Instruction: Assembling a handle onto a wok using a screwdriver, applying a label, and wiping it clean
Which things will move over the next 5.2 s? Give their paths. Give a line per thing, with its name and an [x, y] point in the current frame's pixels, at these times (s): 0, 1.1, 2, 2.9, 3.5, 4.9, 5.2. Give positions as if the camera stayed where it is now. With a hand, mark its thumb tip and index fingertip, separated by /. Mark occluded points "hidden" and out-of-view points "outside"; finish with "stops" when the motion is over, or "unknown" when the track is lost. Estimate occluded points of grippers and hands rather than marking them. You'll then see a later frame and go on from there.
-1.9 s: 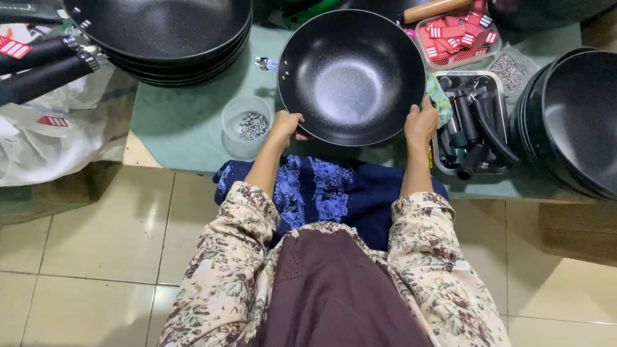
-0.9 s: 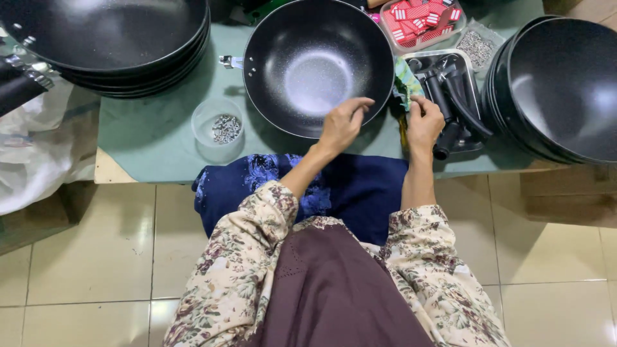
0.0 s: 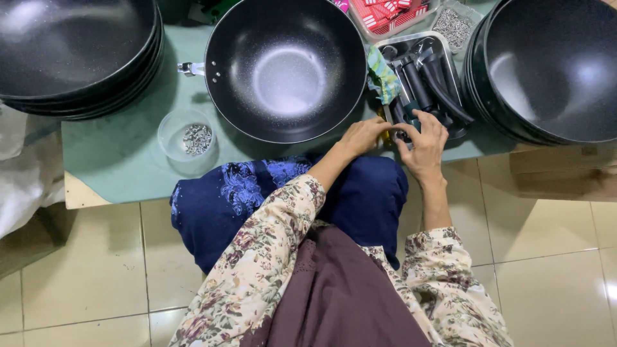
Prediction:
black wok with metal handle bracket: [286, 68] [286, 68] [286, 68] [301, 70] stops
yellow-handled screwdriver: [386, 133] [372, 118] [351, 58] [280, 57] [272, 58] stops
left hand: [379, 133]/[391, 130] [359, 128]/[373, 113] [281, 80]/[289, 63] [216, 72]/[217, 72] [208, 67]/[216, 74] stops
right hand: [398, 140]/[399, 127] [373, 140]/[363, 133] [392, 49]/[401, 33] [314, 42]/[317, 35] [307, 46]/[309, 39] [308, 53]/[309, 44] [306, 53]/[307, 47]

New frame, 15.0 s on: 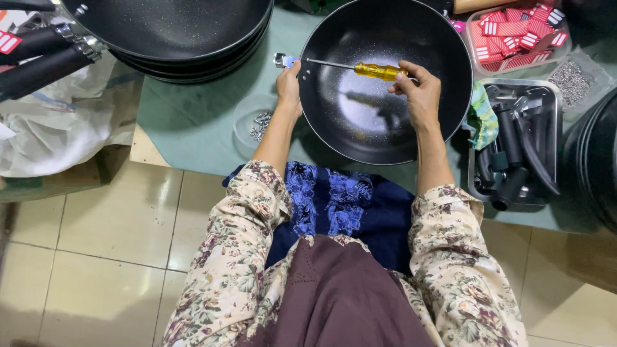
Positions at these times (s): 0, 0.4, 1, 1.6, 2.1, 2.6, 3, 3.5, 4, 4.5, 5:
left hand: [300, 62]/[302, 59] [299, 62]/[303, 61] [300, 61]/[303, 60] [299, 61]/[304, 61] [300, 60]/[305, 62] [297, 62]/[304, 65] [298, 62]/[304, 69] stops
right hand: [397, 74]/[399, 63] [397, 75]/[398, 64] [396, 78]/[397, 67] [395, 80]/[395, 69] [397, 79]/[396, 69] [397, 83]/[395, 74] [397, 82]/[396, 74] [395, 83]/[394, 76] [397, 84]/[396, 70] [397, 88]/[397, 73] [395, 90]/[396, 75]

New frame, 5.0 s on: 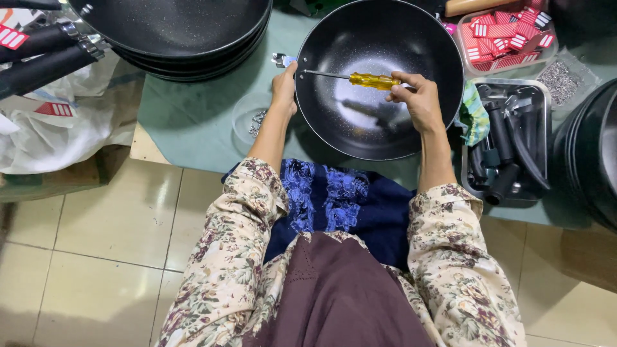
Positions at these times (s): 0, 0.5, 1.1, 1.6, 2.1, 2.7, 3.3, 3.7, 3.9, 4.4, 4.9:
right hand: [390, 88]/[391, 74] [390, 85]/[391, 76] [388, 88]/[388, 80] [391, 83]/[389, 83] [392, 84]/[391, 76] [394, 80]/[391, 72] [391, 81]/[388, 76] [389, 86]/[389, 74] [391, 81]/[388, 77] [392, 82]/[389, 73] [394, 76]/[388, 76]

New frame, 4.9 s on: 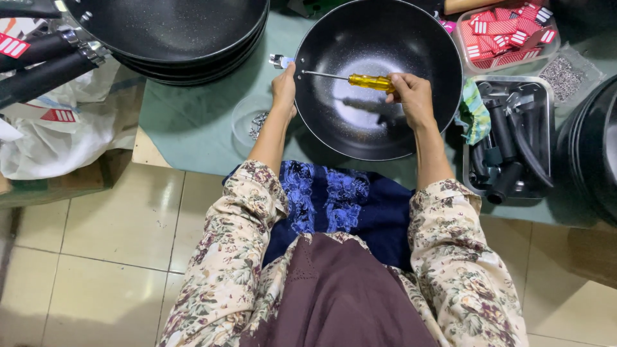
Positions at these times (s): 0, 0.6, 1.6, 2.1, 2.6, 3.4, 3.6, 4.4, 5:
left hand: [293, 63]/[299, 72] [292, 63]/[299, 74] [293, 63]/[292, 69] [294, 63]/[295, 69] [294, 64]/[294, 79] [296, 71]/[297, 73] [293, 73]/[296, 75] [294, 71]/[284, 84] [293, 70]/[284, 84]
right hand: [392, 76]/[386, 76] [391, 79]/[386, 72] [390, 79]/[387, 70] [392, 73]/[384, 75] [391, 81]/[389, 72] [399, 75]/[395, 68] [397, 77]/[393, 70] [393, 80]/[391, 64] [391, 78]/[389, 70]

